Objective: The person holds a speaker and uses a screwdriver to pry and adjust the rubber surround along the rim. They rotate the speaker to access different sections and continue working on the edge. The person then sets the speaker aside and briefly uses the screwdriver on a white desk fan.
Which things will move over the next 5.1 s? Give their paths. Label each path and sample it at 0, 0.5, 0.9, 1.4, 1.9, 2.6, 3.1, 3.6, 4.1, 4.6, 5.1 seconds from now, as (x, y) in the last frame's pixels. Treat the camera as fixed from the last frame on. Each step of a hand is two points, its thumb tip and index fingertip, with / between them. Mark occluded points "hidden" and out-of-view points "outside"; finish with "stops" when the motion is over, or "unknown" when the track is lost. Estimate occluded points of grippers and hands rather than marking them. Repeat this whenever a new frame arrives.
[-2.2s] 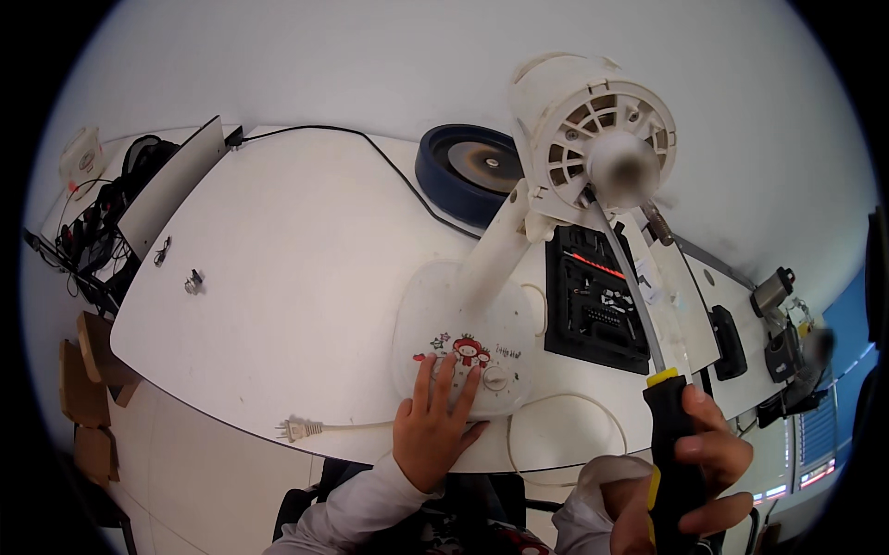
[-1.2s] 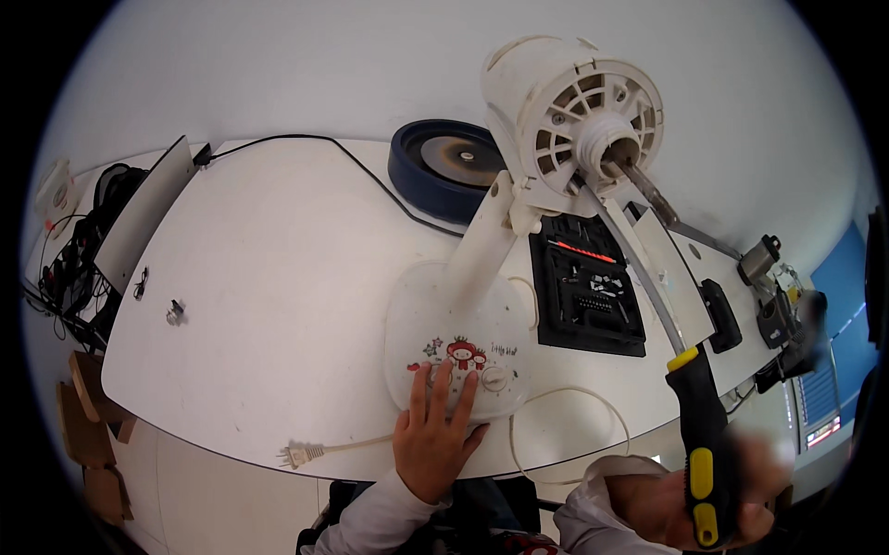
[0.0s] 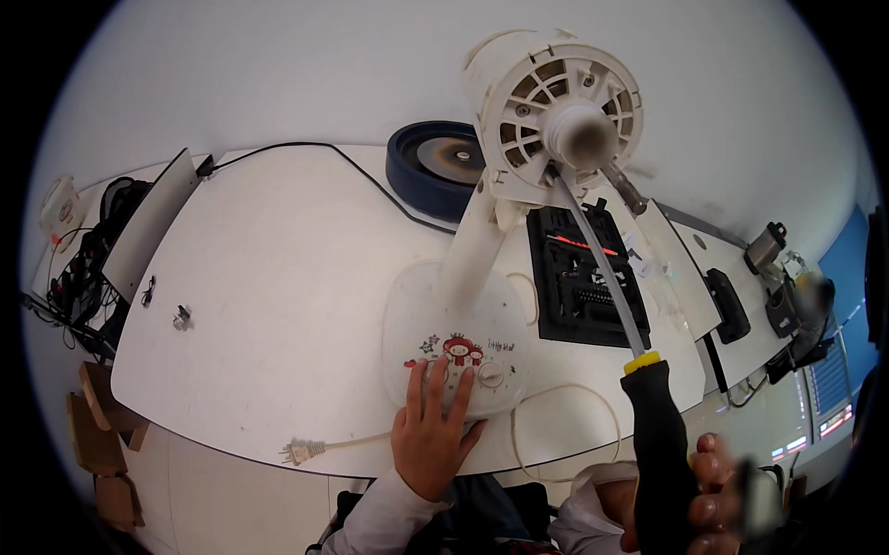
black and yellow screwdriver: (643, 364) (663, 338) (648, 334) (642, 347) (665, 329) (703, 346) (693, 361) (704, 355) (700, 355) (707, 361) (704, 361)
left hand: (476, 425)/(469, 374) (474, 423)/(468, 372) (489, 433)/(475, 380) (638, 417)/(666, 385) (706, 396)/(715, 365) (751, 444)/(738, 414) (745, 455)/(745, 395) (742, 459)/(745, 398) (742, 455)/(739, 406) (730, 461)/(758, 399) (727, 457)/(750, 397)
right hand: (619, 540)/(692, 544) (698, 506)/(750, 497) (680, 517)/(698, 509) (588, 533)/outside (669, 505)/(739, 517) (689, 527)/(791, 510) (688, 541)/(759, 554) (703, 526)/(771, 525) (703, 506)/(773, 508) (737, 514)/(760, 529) (746, 513)/(755, 532)

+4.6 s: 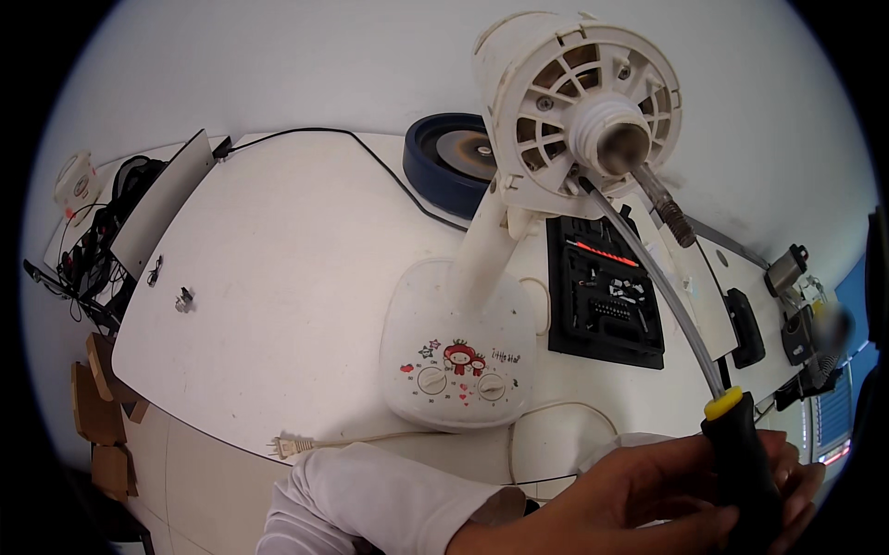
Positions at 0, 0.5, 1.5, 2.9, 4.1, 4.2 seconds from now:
black and yellow screwdriver: (724, 404) (720, 403) (716, 404) (704, 404) (709, 398) (702, 400)
left hand: (727, 525)/(770, 452) (725, 520)/(762, 449) (729, 524)/(790, 438) (729, 530)/(781, 417) (730, 517)/(732, 416) (732, 515)/(732, 414)

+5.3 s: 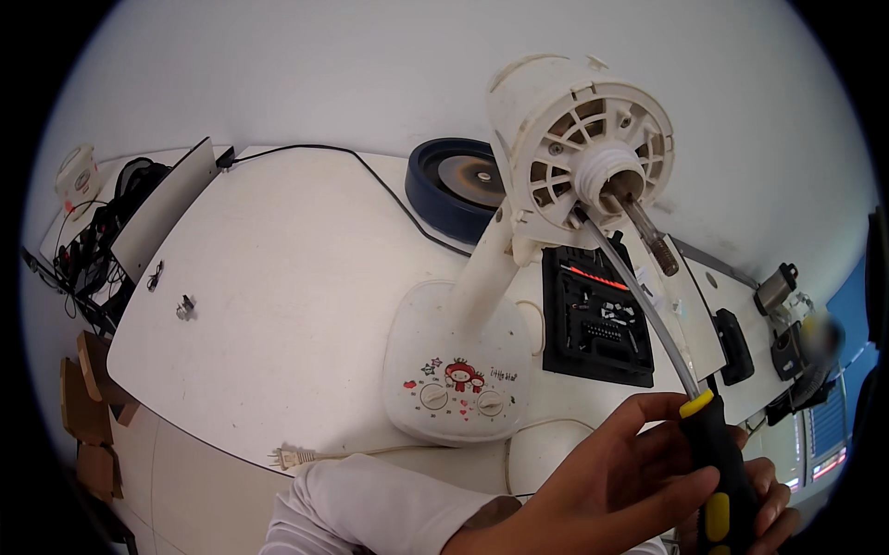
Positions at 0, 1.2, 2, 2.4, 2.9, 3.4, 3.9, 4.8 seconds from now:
black and yellow screwdriver: (697, 404) (685, 409) (701, 401) (704, 401) (687, 401) (702, 408) (717, 433) (715, 481)
small metal screw: hidden hidden hidden (578, 213) (578, 213) (580, 212) (590, 218) (554, 250)
left hand: (719, 474)/(702, 402) (701, 467)/(705, 386) (664, 406)/(705, 371) (680, 392)/(705, 367) (667, 368)/(699, 349) (682, 374)/(713, 345) (704, 402)/(728, 364) (529, 257)/(575, 221)

